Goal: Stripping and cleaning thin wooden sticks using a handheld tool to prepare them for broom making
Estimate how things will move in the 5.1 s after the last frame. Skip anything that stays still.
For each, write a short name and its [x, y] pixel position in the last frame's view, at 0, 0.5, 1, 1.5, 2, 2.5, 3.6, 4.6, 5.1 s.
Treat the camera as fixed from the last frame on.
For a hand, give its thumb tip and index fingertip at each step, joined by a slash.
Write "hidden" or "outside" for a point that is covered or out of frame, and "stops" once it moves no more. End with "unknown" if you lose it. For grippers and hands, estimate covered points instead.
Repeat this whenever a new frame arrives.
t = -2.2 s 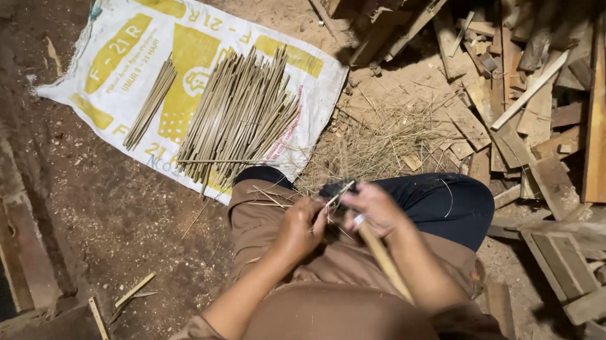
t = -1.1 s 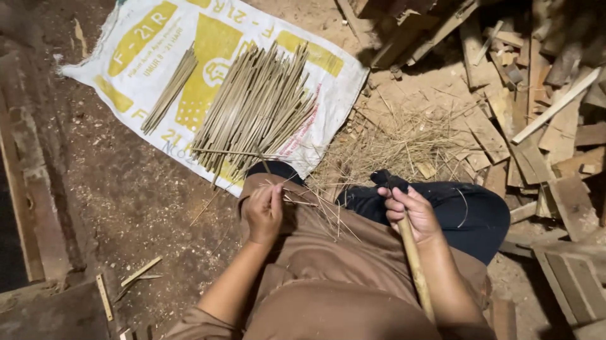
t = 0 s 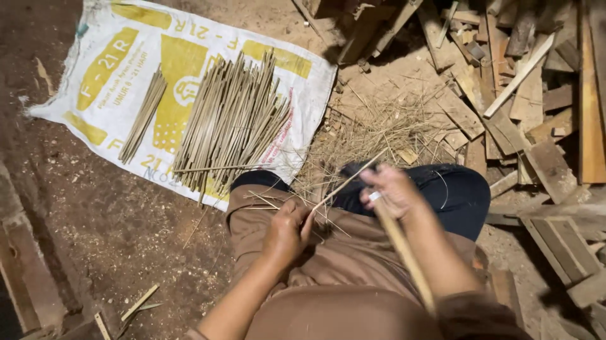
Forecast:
knife with long curved wooden handle: [394, 233] [410, 223] [417, 217] [423, 213] [409, 223] [383, 239] [400, 230] [401, 231] [372, 242]
thin wooden stick: [347, 182] [346, 183] [346, 191] [343, 190] [342, 193] [342, 192] [343, 189] [340, 198] [321, 210]
left hand: [312, 217]/[311, 216] [314, 219]/[313, 218] [312, 227]/[313, 228] [312, 229]/[314, 228] [313, 227]/[317, 231] [313, 229]/[320, 213] [309, 228]/[321, 228] [310, 227]/[322, 229] [323, 217]/[324, 215]
right hand: [362, 173]/[371, 170] [383, 156]/[385, 152] [397, 147]/[406, 150] [401, 141]/[402, 142] [382, 160]/[387, 160] [349, 190]/[364, 186] [368, 167]/[379, 159] [368, 171]/[368, 167] [334, 197]/[342, 188]

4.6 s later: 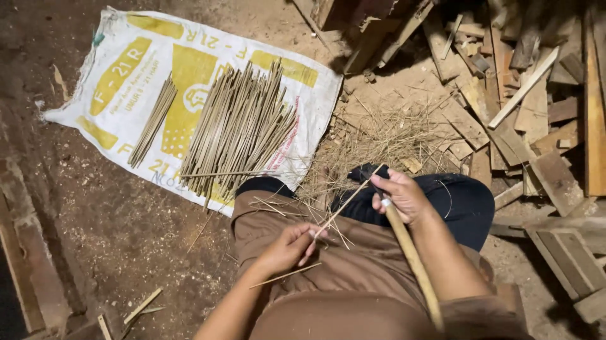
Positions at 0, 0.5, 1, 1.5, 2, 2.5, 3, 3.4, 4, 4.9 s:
knife with long curved wooden handle: [404, 239] [375, 248] [396, 236] [408, 229] [401, 242] [436, 224] [412, 234] [359, 246] [383, 243] [416, 219]
thin wooden stick: [345, 204] [325, 216] [320, 218] [326, 185] [369, 181] [357, 194] [349, 191] [354, 174] [351, 183] [341, 188]
left hand: [314, 233]/[326, 235] [327, 223]/[328, 221] [323, 221]/[322, 221] [312, 199]/[311, 191] [315, 232]/[321, 229] [303, 239]/[307, 242] [298, 235]/[301, 231] [313, 221]/[313, 212] [312, 222]/[316, 221] [303, 226]/[302, 223]
right hand: [372, 178]/[373, 175] [338, 203]/[346, 194] [369, 182]/[376, 186] [411, 160]/[396, 173] [377, 182]/[377, 176] [416, 152]/[420, 150] [380, 170]/[387, 170] [324, 204]/[333, 195] [344, 190]/[352, 188] [394, 151]/[392, 148]

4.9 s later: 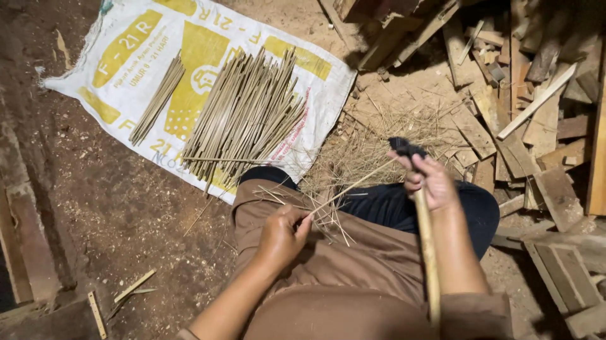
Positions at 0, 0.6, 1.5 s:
knife with long curved wooden handle: [425, 225] [397, 236] [301, 157]
thin wooden stick: [353, 186] [335, 196] hidden
left hand: [311, 221]/[310, 218] [296, 226]/[296, 224] [201, 179]/[201, 175]
right hand: [410, 155]/[408, 152] [366, 181]/[368, 179] [256, 112]/[256, 111]

